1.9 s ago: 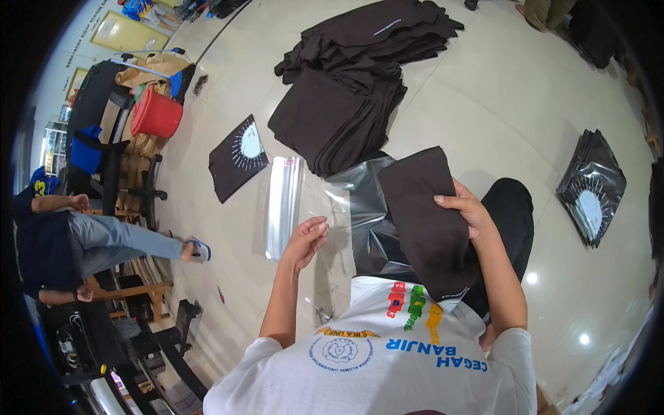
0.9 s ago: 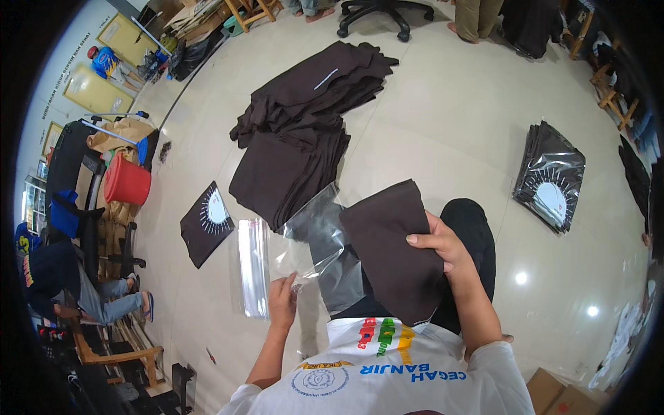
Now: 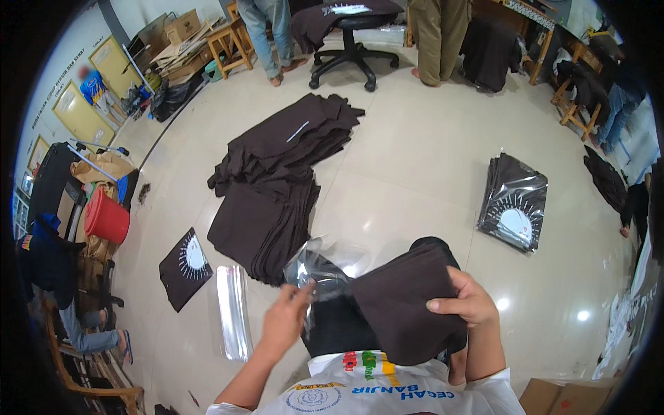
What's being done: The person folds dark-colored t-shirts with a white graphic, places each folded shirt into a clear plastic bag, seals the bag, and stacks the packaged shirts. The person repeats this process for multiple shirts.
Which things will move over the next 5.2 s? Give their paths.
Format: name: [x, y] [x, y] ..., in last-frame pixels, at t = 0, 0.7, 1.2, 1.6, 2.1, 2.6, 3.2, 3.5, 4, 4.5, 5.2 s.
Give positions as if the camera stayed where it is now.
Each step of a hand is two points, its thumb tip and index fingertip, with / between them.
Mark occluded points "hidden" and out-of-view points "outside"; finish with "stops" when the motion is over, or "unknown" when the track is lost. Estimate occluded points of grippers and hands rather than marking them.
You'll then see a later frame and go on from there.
folded dark t-shirt with white graphic: [409, 305] [433, 317] [447, 307] [452, 312] [458, 312] [453, 308] [447, 299] [441, 293] [440, 295] [437, 283] [436, 287]
clear plastic bag: [324, 272] [345, 233] [433, 258] [430, 269] [445, 271] [448, 257] [456, 254] [447, 264] [440, 277] [436, 275] [435, 288]
left hand: [304, 305]/[311, 284] [389, 263]/[395, 242] [432, 265]/[439, 256] [449, 302]/[456, 292] [440, 244]/[447, 233] [473, 272]/[474, 248] [430, 263]/[418, 250] [424, 275]/[431, 273] [421, 303]/[426, 312] [410, 296]/[407, 316] [411, 335]/[410, 349]
right hand: [430, 309]/[417, 272] [455, 322]/[444, 284] [466, 309]/[460, 279] [470, 317]/[466, 287] [473, 310]/[474, 282] [465, 293]/[467, 270] [465, 287]/[464, 273] [462, 279]/[457, 268] [453, 289]/[451, 279] [444, 287]/[452, 276] [463, 296]/[457, 294]

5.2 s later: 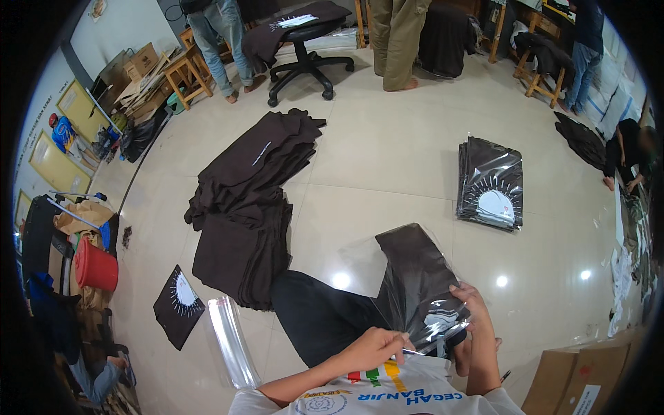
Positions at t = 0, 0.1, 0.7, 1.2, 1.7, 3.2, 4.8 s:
folded dark t-shirt with white graphic: [423, 284] [423, 285] [430, 281] [433, 286] [434, 285] [427, 280] [414, 274]
left hand: [404, 338]/[407, 351] [400, 338]/[402, 352] [402, 262]/[394, 250] [404, 266]/[385, 248] [416, 270]/[393, 247] [384, 288]/[391, 276] [353, 252]/[373, 244]
right hand: [453, 289]/[447, 287] [454, 293]/[451, 291] [475, 305]/[457, 297] [465, 317]/[478, 302] [456, 323]/[467, 310] [402, 281]/[407, 253] [361, 272]/[354, 252]

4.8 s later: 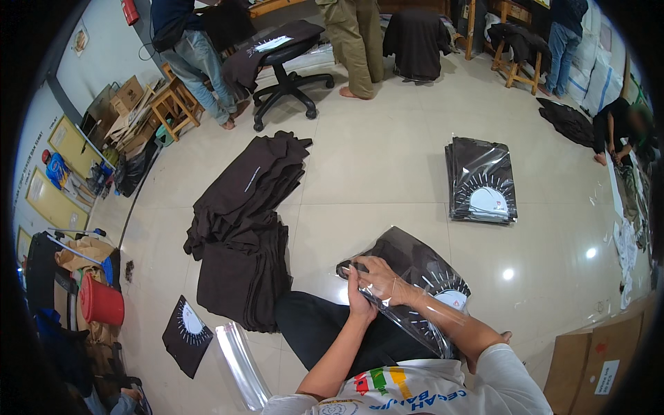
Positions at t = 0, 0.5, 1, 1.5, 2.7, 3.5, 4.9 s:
folded dark t-shirt with white graphic: [412, 281] [406, 286] [408, 297] [413, 304] [458, 254] [432, 289] [420, 305]
clear plastic bag: [412, 283] [406, 288] [408, 297] [413, 304] [456, 259] [431, 292] [419, 307]
left hand: [349, 267]/[368, 257] [339, 273]/[355, 265] [359, 254]/[350, 253] [373, 282]/[354, 274] [380, 200]/[373, 177] [365, 350]/[362, 344] [390, 351]/[379, 336]
right hand: [360, 286]/[350, 267] [367, 294]/[364, 269] [451, 318]/[464, 304] [461, 301]/[456, 299] [531, 258]/[535, 240] [493, 331]/[484, 327] [463, 333]/[467, 338]

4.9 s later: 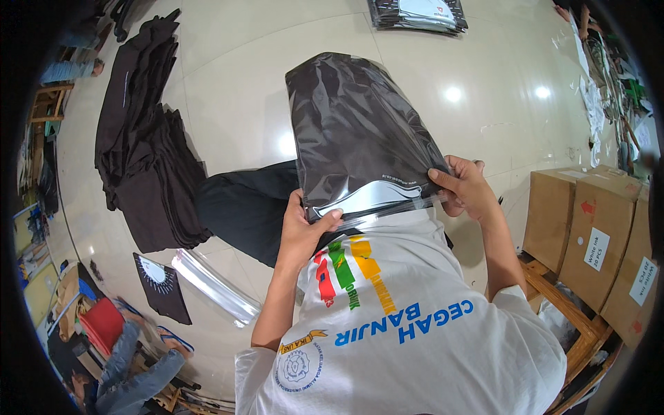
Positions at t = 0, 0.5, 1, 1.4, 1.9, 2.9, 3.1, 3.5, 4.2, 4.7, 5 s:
left hand: [340, 211]/[321, 194] [315, 199]/[311, 195] [316, 194]/[306, 189] [314, 201]/[301, 193] [308, 219]/[302, 207] [319, 234]/[313, 225] [319, 229]/[315, 228] [314, 222]/[306, 218] [322, 228]/[312, 224] stops
right hand: [430, 170]/[437, 176] [428, 172]/[429, 180] [433, 167]/[432, 179] [433, 176]/[435, 187] [443, 179]/[442, 186] [411, 168]/[412, 159] [330, 219]/[331, 212] [318, 232]/[322, 220] [335, 248]/[338, 235] [326, 236]/[327, 224] [326, 235]/[326, 226]

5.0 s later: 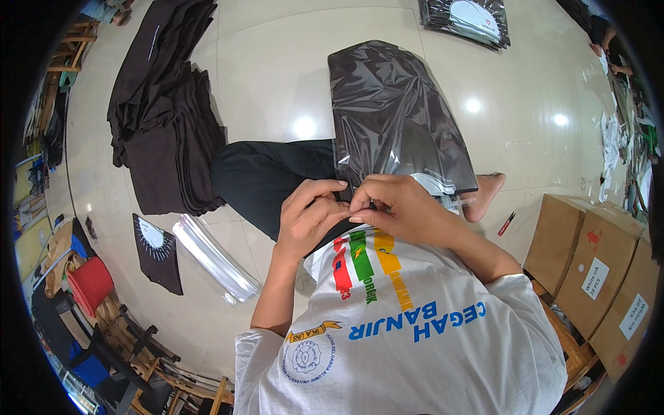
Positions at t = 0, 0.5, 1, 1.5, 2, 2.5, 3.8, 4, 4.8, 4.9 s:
folded dark t-shirt with white graphic: [396, 124] [396, 125] [396, 125] [395, 122] [394, 131] [388, 133] [390, 133] [389, 132] [401, 123] [403, 110]
clear plastic bag: [396, 127] [396, 127] [396, 127] [395, 124] [393, 133] [387, 135] [390, 133] [389, 132] [401, 123] [403, 110]
left hand: [350, 211]/[338, 208] [350, 213]/[341, 207] [353, 212]/[340, 209] [350, 212]/[338, 215] [336, 213]/[327, 213] [323, 211]/[310, 209] [314, 199]/[307, 206] [316, 197]/[310, 199] [420, 186]/[436, 135] [423, 161]/[431, 113]
right hand: [358, 219]/[359, 210] [365, 219]/[365, 213] [367, 216]/[369, 211] [419, 211]/[418, 210] [499, 236]/[499, 237] [474, 214]/[480, 195] [465, 199]/[461, 198] [465, 197]/[464, 194] [483, 171]/[464, 164] [486, 162]/[453, 164]

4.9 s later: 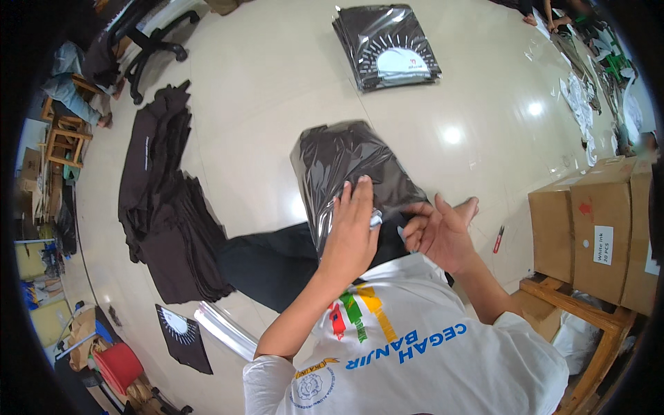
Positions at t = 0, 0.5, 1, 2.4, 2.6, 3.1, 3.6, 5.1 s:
folded dark t-shirt with white graphic: [353, 182] [285, 155] [376, 123] [387, 40] [388, 39] [380, 42] [380, 42] hidden
clear plastic bag: [353, 182] [285, 155] [376, 123] [387, 40] [388, 39] [380, 42] [380, 42] hidden
left hand: [375, 220]/[367, 180] [219, 211]/[245, 179] [311, 181]/[313, 173] [231, 279]/[225, 277] [237, 294]/[234, 294] [256, 302]/[245, 308] [261, 302]/[250, 307] [269, 292]/[259, 297]
right hand: [431, 201]/[402, 214] [372, 164]/[354, 155] [405, 85]/[401, 79] [392, 54]/[399, 38] [379, 36]/[386, 18] unknown

